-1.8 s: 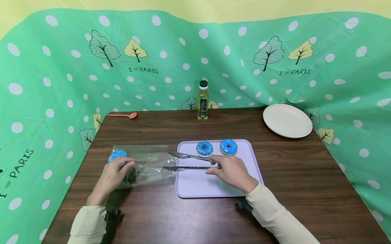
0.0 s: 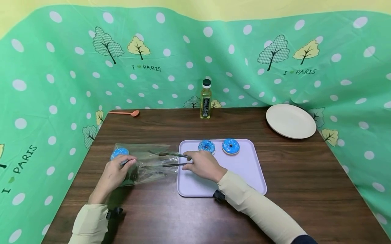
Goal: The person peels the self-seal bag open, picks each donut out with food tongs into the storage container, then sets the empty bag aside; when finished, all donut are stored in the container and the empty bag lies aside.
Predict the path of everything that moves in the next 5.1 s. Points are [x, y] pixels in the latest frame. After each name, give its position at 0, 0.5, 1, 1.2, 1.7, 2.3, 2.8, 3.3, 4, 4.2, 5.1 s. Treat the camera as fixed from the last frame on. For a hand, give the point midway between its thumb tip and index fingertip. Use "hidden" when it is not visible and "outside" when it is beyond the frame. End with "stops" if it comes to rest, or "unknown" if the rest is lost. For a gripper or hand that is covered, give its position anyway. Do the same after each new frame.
metal food tongs: [172, 159] [159, 159] [150, 158] [147, 158] [147, 158] [146, 158] [161, 160] [159, 160] [182, 162] [191, 164] [219, 170]
blue frosted donut: [120, 154] [120, 154] [120, 154] [120, 154] [121, 154] [121, 154] [136, 158] [136, 158] [157, 159] [166, 160] [192, 164]
right hand: [188, 163] [175, 161] [167, 162] [167, 165] [165, 164] [166, 166] [175, 164] [172, 164] [198, 167] [208, 168] [239, 175]

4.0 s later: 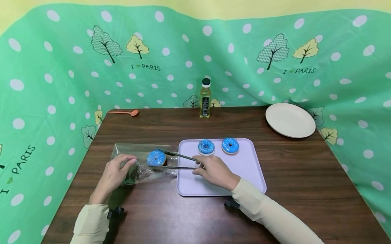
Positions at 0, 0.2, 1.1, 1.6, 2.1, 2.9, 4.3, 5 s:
metal food tongs: [181, 162] [190, 163] [219, 169] [230, 174] [237, 176] [222, 171] [171, 163] [153, 165]
blue frosted donut: [156, 159] [165, 159] [191, 164] [202, 168] [207, 171] stops
right hand: [198, 166] [207, 168] [239, 175] [251, 179] [257, 181] [244, 174] [189, 163] [170, 163]

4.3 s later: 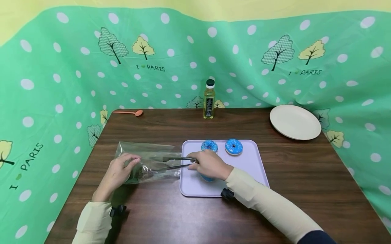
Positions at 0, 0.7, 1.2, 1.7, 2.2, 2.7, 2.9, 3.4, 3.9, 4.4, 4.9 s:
metal food tongs: [174, 163] [157, 165] [151, 163] [154, 163] [169, 160] [185, 156] [190, 156] [215, 157] [245, 162] [268, 173] [273, 178]
red frosted donut: hidden hidden hidden hidden [146, 162] [159, 156] [164, 156] [184, 151] [211, 151] [230, 163] [235, 169]
right hand: [192, 163] [173, 163] [166, 165] [170, 162] [189, 159] [206, 156] [212, 157] [237, 163] [268, 169] [292, 181] [298, 186]

